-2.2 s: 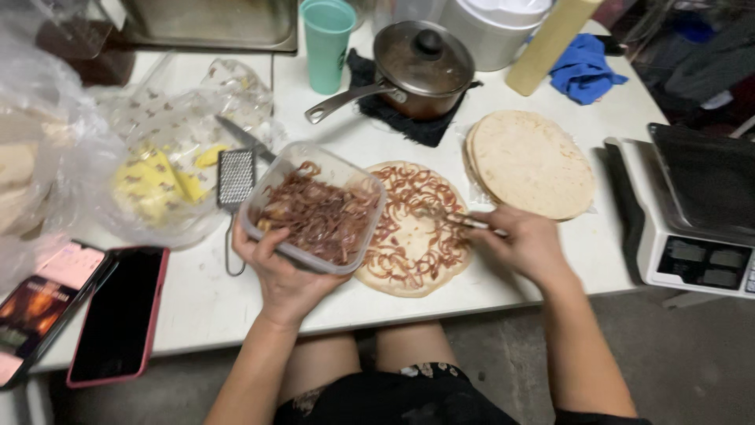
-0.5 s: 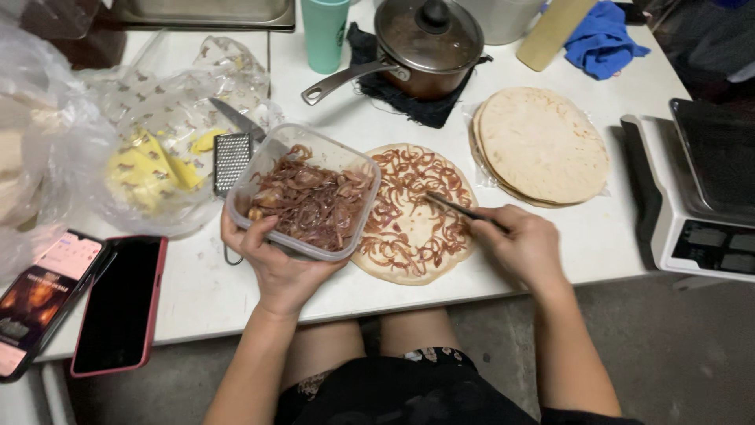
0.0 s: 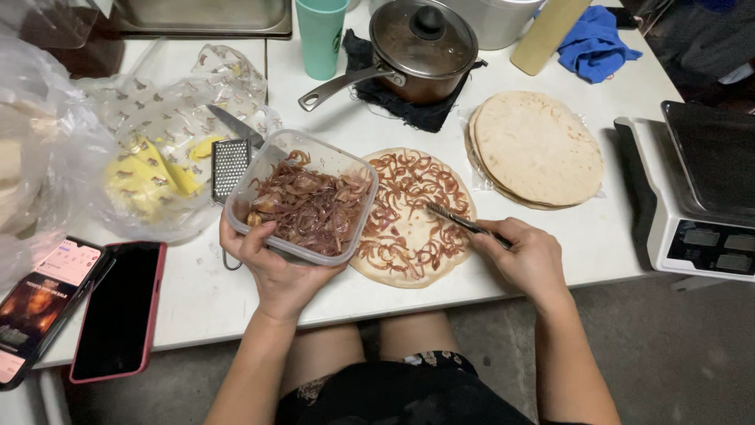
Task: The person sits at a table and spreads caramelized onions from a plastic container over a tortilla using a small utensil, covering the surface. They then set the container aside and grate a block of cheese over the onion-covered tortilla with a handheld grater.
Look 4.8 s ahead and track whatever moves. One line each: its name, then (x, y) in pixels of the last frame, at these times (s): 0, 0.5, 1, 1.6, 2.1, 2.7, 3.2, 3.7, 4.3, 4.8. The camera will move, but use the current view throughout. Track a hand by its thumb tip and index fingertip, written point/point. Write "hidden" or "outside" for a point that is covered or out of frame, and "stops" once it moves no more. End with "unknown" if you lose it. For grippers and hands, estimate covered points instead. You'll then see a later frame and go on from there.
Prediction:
clear plastic container of caramelized onions: (302, 198) (295, 202) (289, 204) (296, 198) (297, 201) (291, 203) (289, 201) (293, 200) (329, 217) (321, 213)
small metal tongs with black handle: (465, 223) (429, 190) (406, 188) (421, 187) (437, 207) (422, 209) (418, 215) (424, 206) (393, 248) (404, 221)
left hand: (351, 246)/(266, 226) (346, 249)/(257, 229) (342, 251)/(251, 232) (344, 249)/(255, 228) (344, 246)/(256, 231) (342, 247)/(252, 233) (340, 248)/(248, 231) (343, 251)/(255, 231) (359, 269)/(297, 254) (361, 271)/(292, 242)
right hand: (475, 240)/(479, 226) (438, 203)/(444, 191) (417, 200)/(424, 188) (430, 200)/(435, 191) (443, 220)/(450, 207) (433, 226)/(440, 213) (427, 228)/(436, 215) (433, 221)/(439, 207) (415, 265)/(416, 239) (431, 238)/(430, 218)

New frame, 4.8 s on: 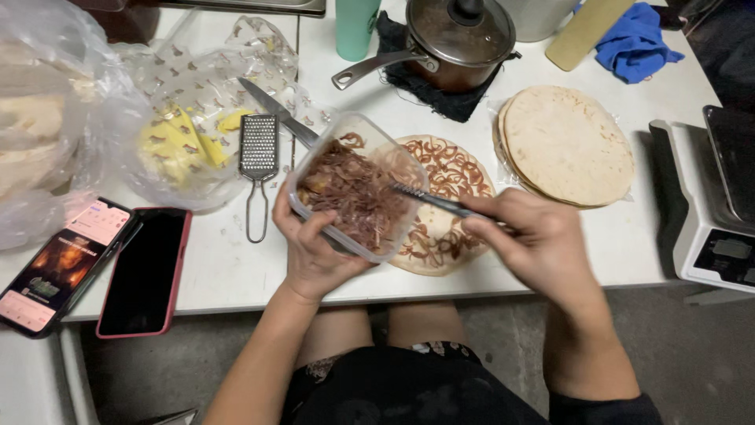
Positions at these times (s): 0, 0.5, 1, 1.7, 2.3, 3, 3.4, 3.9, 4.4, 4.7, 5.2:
clear plastic container of caramelized onions: (356, 189) (332, 173) (337, 173) (334, 174) stops
small metal tongs with black handle: (441, 203) (473, 214) (471, 205) (476, 222) (477, 207) (496, 222) (490, 220) (494, 220) (468, 210) stops
left hand: (389, 251)/(328, 215) (376, 223)/(298, 198) (380, 226)/(303, 197) (378, 226)/(300, 199) stops
right hand: (468, 221)/(468, 201) (486, 228)/(489, 214) (478, 218)/(483, 205) (485, 236)/(488, 220) (484, 219)/(491, 205) (508, 237)/(515, 225) (499, 236)/(503, 222) (503, 235)/(510, 223) (478, 225)/(482, 212) (473, 224)/(477, 210) (471, 223)/(476, 212)

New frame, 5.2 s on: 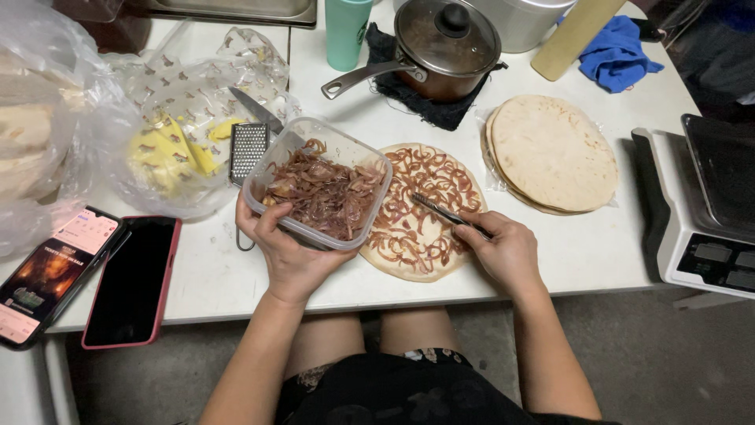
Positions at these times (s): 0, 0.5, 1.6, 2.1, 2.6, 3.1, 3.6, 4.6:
clear plastic container of caramelized onions: (319, 184) (318, 185) (324, 185) (321, 186) (325, 190) (368, 213) (342, 193) (330, 184)
small metal tongs with black handle: (449, 215) (445, 218) (457, 214) (456, 207) (468, 216) (394, 238) (487, 219) (463, 232)
left hand: (363, 236)/(283, 208) (363, 236)/(282, 206) (367, 236)/(289, 208) (365, 236)/(286, 210) (367, 246)/(292, 213) (388, 268)/(339, 246) (374, 253)/(309, 216) (371, 237)/(298, 209)
right hand: (458, 229)/(463, 218) (454, 231)/(459, 219) (465, 226)/(471, 215) (463, 223)/(468, 211) (473, 232)/(477, 211) (413, 253)/(415, 230) (508, 242)/(509, 219) (471, 247)/(478, 231)

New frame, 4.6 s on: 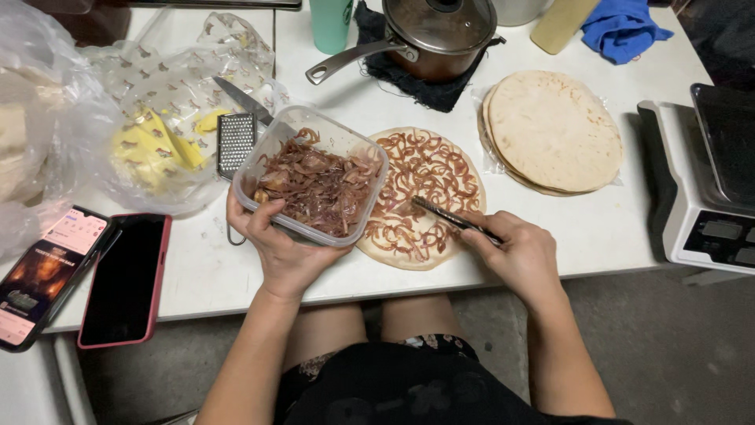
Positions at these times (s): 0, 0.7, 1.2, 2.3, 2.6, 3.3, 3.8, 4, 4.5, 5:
clear plastic container of caramelized onions: (310, 176) (308, 178) (310, 178) (310, 178) (310, 179) (312, 183) (340, 197) (336, 194) (343, 196) (324, 182)
small metal tongs with black handle: (454, 220) (452, 230) (449, 222) (463, 229) (461, 232) (471, 221) (379, 209) (416, 204) (390, 212) (481, 215)
left hand: (357, 229)/(275, 204) (357, 230)/(272, 203) (359, 231)/(274, 204) (357, 229)/(273, 205) (357, 230)/(274, 206) (358, 239)/(276, 211) (369, 257)/(307, 229) (367, 253)/(302, 222) (373, 255)/(311, 224) (362, 241)/(290, 207)
right hand: (463, 235)/(470, 218) (463, 245)/(469, 230) (457, 237)/(462, 220) (473, 244)/(478, 229) (472, 248)/(478, 232) (481, 239)/(483, 220) (402, 221)/(401, 202) (435, 221)/(438, 199) (409, 225)/(410, 208) (494, 229)/(497, 210)

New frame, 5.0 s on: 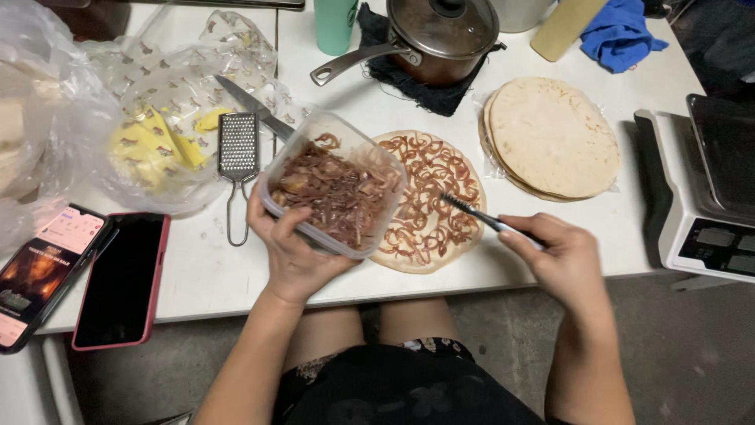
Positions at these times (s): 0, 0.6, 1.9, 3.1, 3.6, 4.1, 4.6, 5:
clear plastic container of caramelized onions: (333, 184) (336, 184) (334, 183) (354, 197) (364, 206) (331, 185) stops
small metal tongs with black handle: (487, 220) (480, 217) (468, 219) (453, 225) (407, 216) (480, 227) (476, 241) (472, 243)
left hand: (368, 244)/(299, 209) (373, 239)/(302, 209) (371, 238)/(300, 208) (380, 262)/(325, 229) (383, 266)/(332, 237) (369, 246)/(296, 211) (370, 237)/(297, 208) (370, 238)/(299, 208)
right hand: (500, 234)/(503, 215) (489, 233)/(495, 218) (477, 230)/(481, 218) (475, 243)/(475, 219) (429, 232)/(428, 212) (496, 246)/(493, 228) (488, 257)/(491, 241) (482, 255)/(488, 240)

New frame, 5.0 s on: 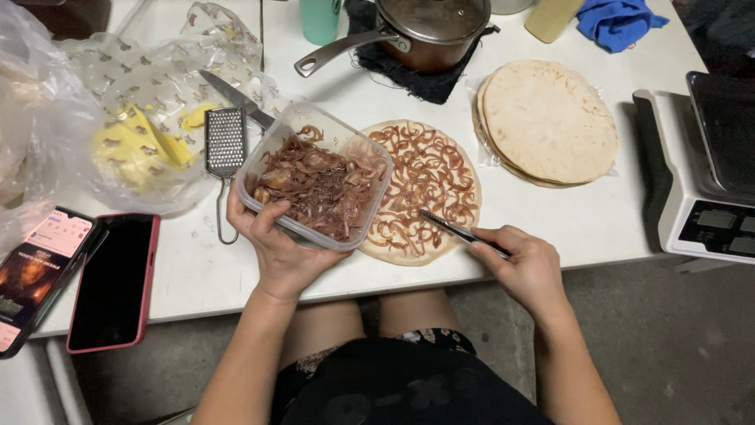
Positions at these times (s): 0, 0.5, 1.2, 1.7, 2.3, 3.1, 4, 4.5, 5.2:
clear plastic container of caramelized onions: (315, 177) (314, 177) (313, 178) (311, 178) (308, 176) (310, 178) (310, 177) (305, 177) (300, 175)
small metal tongs with black handle: (464, 234) (458, 236) (469, 232) (477, 226) (469, 228) (477, 226) (468, 229) (480, 225) (486, 237)
left hand: (358, 232)/(279, 206) (359, 235)/(278, 206) (358, 235)/(278, 207) (357, 233)/(274, 207) (356, 232)/(272, 206) (356, 231)/(272, 207) (356, 232)/(273, 206) (352, 228)/(266, 207) (352, 225)/(261, 206)
right hand: (474, 246)/(479, 230) (466, 250)/(471, 233) (480, 245)/(486, 230) (486, 241)/(492, 227) (478, 244)/(482, 227) (484, 240)/(490, 225) (478, 242)/(483, 227) (490, 241)/(494, 226) (495, 250)/(500, 234)

